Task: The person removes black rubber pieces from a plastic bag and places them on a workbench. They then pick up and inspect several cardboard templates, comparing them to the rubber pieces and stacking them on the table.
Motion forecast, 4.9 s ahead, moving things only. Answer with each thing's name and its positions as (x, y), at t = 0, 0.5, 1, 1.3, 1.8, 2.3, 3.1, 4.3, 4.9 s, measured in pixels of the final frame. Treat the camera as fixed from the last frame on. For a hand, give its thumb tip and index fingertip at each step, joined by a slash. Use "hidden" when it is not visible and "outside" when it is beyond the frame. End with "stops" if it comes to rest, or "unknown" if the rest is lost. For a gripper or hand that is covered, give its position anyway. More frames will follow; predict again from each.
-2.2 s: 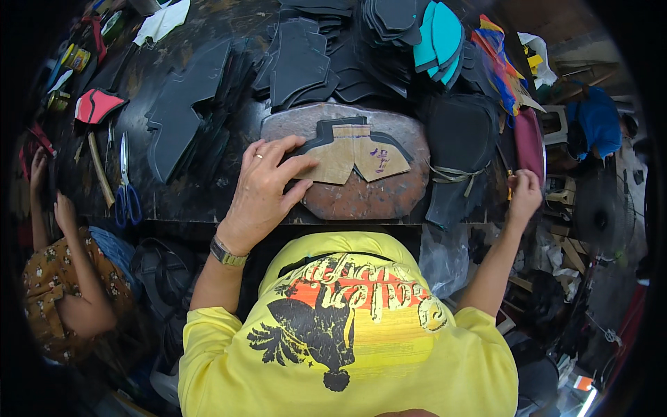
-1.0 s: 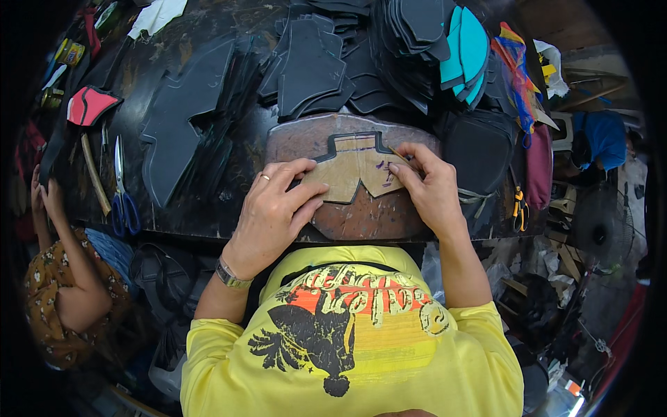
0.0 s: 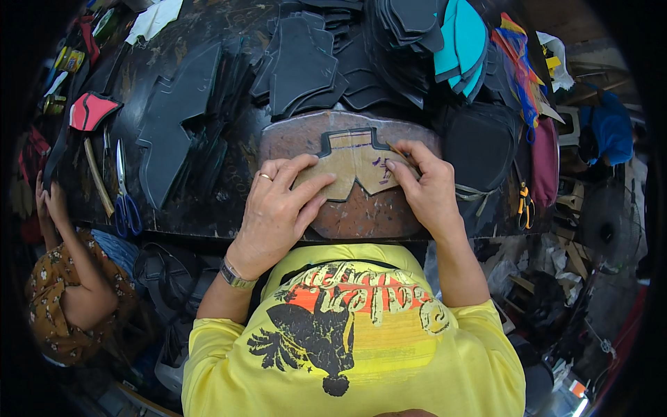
notched wing-shaped cardboard template: (352, 163) (447, 107) (349, 161) (340, 160) (345, 173) (366, 180) (420, 172) (398, 162) (398, 162)
notched wing-shaped black rubber piece: (349, 136) (354, 163) (348, 130) (340, 132) (337, 148) (319, 166) (175, 108) stops
thin metal marking tool: (401, 153) (525, 142) (427, 145) (378, 150) hidden hidden (474, 160) hidden hidden
left hand: (317, 198)/(327, 175) (313, 200)/(318, 149) (313, 198)/(319, 140) (303, 193)/(309, 146) (312, 189)/(309, 140) (316, 203)/(316, 157) (141, 145)/(136, 124) (296, 169)/(301, 154) (297, 170)/(299, 155)
right hand: (393, 163)/(397, 149) (500, 141)/(506, 124) (391, 159)/(396, 148) (381, 160)/(388, 131) (389, 175)/(396, 156) (423, 169)/(424, 145) (459, 175)/(456, 157) (544, 154)/(554, 152) (533, 147)/(540, 142)

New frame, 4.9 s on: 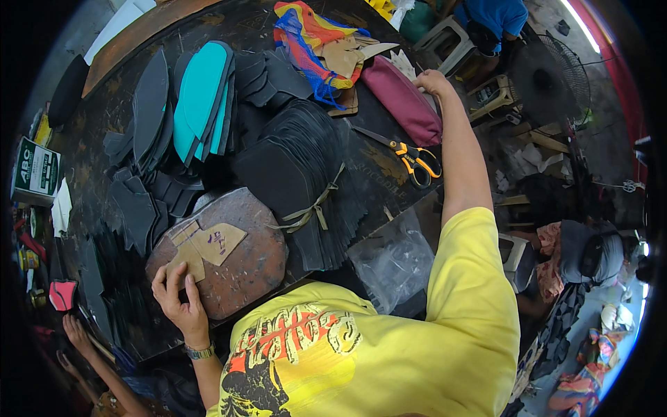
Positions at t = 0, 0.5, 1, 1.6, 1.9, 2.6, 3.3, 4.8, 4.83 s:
bunch of long cardboard templates: (406, 69) (424, 43) (157, 288) (176, 306) (182, 299) (183, 297) (183, 294) (185, 302) (185, 302)
Y-shaped cardboard template: hidden (447, 24) (171, 262) (205, 260) (217, 247) (230, 232) (228, 246) (230, 261) (230, 261)
Y-shaped cardboard template: hidden hidden hidden (212, 287) (200, 268) (207, 266) (205, 270) (207, 277) (207, 277)
thin metal marking tool: hidden hidden hidden hidden hidden (258, 202) (249, 223) (247, 240) (247, 240)
left hand: (187, 278)/(181, 267) (206, 287)/(181, 268) (174, 261)/(184, 222) (205, 285)/(223, 249) (210, 282)/(220, 254) (214, 286)/(214, 262) (215, 286)/(214, 264) (218, 290)/(220, 270) (218, 291)/(220, 270)
right hand: (408, 89)/(415, 78) (443, 56)/(459, 40) (230, 293)/(199, 267) (223, 255)/(217, 227) (235, 246)/(236, 228) (246, 234)/(244, 207) (244, 247)/(239, 225) (242, 266)/(237, 244) (243, 267)/(237, 244)

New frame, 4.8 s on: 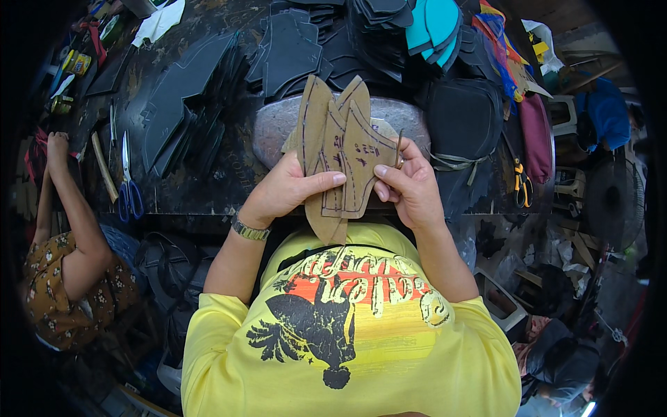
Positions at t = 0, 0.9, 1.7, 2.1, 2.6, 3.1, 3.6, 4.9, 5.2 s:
notched wing-shaped cardboard template: (384, 129) (384, 129) (338, 120) (375, 142) (349, 175) (422, 180) (562, 150) hidden hidden
bunch of long cardboard templates: (323, 158) (255, 128) (272, 137) (270, 131) (316, 129) (398, 139) (560, 146) hidden (544, 158)
Y-shaped cardboard template: (365, 154) (385, 141) (359, 151) (422, 143) (359, 125) (428, 135) (566, 142) hidden hidden
Y-shaped cardboard template: (335, 154) (276, 134) (286, 135) (288, 128) (322, 111) (394, 127) hidden hidden hidden
narrow pointed cardboard template: (538, 89) (538, 89) (538, 89) (538, 89) (538, 89) (538, 89) (538, 89) (526, 84) (525, 83)
thin metal marking tool: (399, 147) (416, 141) (377, 116) (400, 111) (437, 104) (493, 158) hidden hidden hidden
left hand: (341, 173)/(350, 156) (269, 149)/(280, 128) (278, 143)/(290, 130) (267, 123)/(294, 121) (334, 137)/(347, 119) (374, 143)/(384, 120) (298, 141)/(302, 123) (338, 153)/(343, 143) (341, 155)/(348, 145)
right hand: (378, 167)/(382, 145) (398, 154)/(402, 127) (374, 149)/(379, 129) (440, 133)/(440, 105) (403, 138)/(412, 99) (433, 153)/(428, 128) (563, 152)/(567, 149) (532, 82)/(535, 84) (530, 85)/(531, 80)

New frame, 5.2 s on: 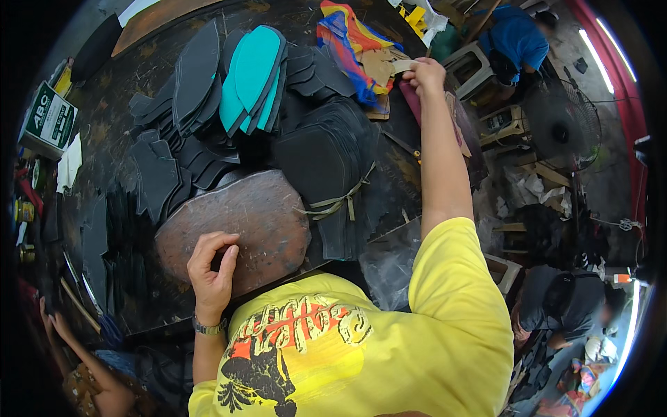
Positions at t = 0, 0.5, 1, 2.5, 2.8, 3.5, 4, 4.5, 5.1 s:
narrow pointed cardboard template: (402, 66) (405, 70) (406, 90) (374, 60) hidden hidden hidden hidden hidden
stack of black rubber pieces: hidden hidden hidden hidden hidden (501, 262) (548, 231) (201, 261) (212, 266)
Y-shaped black rubber piece: hidden hidden hidden hidden hidden hidden hidden (207, 254) (217, 240)
left hand: (232, 249)/(232, 238) (234, 249)/(234, 239) (257, 241)/(269, 208) (245, 261)/(245, 241) (247, 263)/(247, 245) (253, 275)/(257, 259) (256, 283)/(261, 265) (191, 275)/(166, 243) (195, 264)/(157, 236)
right hand: (412, 63)/(412, 57) (420, 71)/(423, 64) (434, 135)/(447, 123) (380, 58)/(381, 53) (441, 70)/(438, 64) (489, 290)/(513, 264) (532, 251)/(539, 249) (248, 270)/(215, 246) (256, 230)/(255, 213)

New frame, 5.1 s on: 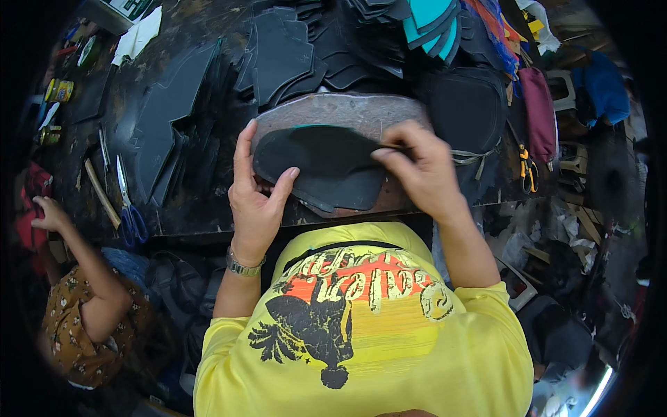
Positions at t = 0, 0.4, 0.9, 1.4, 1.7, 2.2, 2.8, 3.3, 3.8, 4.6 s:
Y-shaped cardboard template: hidden hidden hidden hidden hidden hidden (543, 120) (530, 128) (506, 132) (531, 151)
stack of black rubber pieces: (318, 175) (325, 162) (330, 157) (339, 160) (337, 159) (340, 158) (336, 159) (321, 160) (314, 162) (434, 158)
Y-shaped black rubber piece: (333, 149) (526, 104) (509, 114) stops
left hand: (293, 168)/(258, 121) (288, 166)/(257, 123) (276, 169)/(250, 129) (287, 175)/(271, 138) (286, 174)/(269, 139) (292, 175)/(267, 134) (284, 173)/(272, 135) (276, 170)/(264, 133) (273, 167)/(262, 131) (399, 160)/(377, 113)
right hand: (385, 153)/(391, 135) (532, 131)/(540, 124) (546, 149)/(547, 148) (534, 148)/(542, 147) (535, 138)/(546, 138) (535, 132)/(542, 130) (543, 136)/(546, 136) (544, 149)/(546, 145) (516, 151)/(521, 142) (543, 172)/(550, 165)

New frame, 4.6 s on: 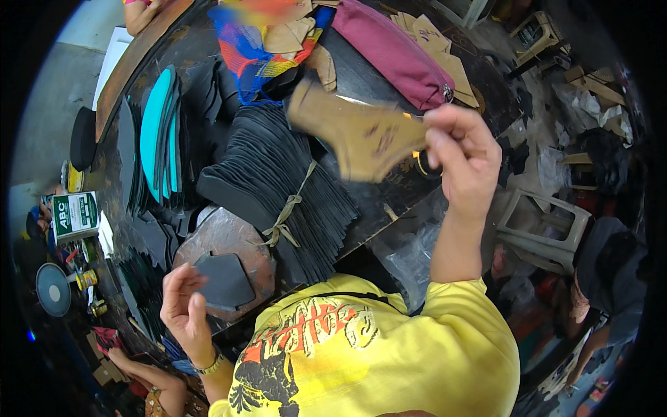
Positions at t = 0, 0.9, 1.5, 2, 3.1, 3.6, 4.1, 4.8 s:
notched wing-shaped cardboard template: (429, 42) (429, 42) (436, 42) (464, 55) (443, 61) hidden hidden hidden
Y-shaped cardboard template: (367, 136) (301, 233) (276, 240) (271, 238) (279, 238) (281, 240) (314, 244) (472, 75)
Y-shaped cardboard template: hidden hidden hidden hidden (431, 44) (455, 32) (363, 240) (472, 74)
left hand: (201, 292)/(186, 260) (232, 243)/(249, 248) (213, 258)/(227, 261) (211, 257)/(226, 256) (218, 257)/(232, 258) (219, 259)/(234, 263) (261, 252)/(273, 245) (234, 278)/(233, 263)
right hand: (422, 138)/(420, 119) (390, 149)/(381, 126) (436, 65)/(452, 43) (475, 58)/(482, 45) (441, 44)/(443, 26) (466, 20)/(471, 15) (364, 223)/(332, 194) (468, 55)/(466, 49)

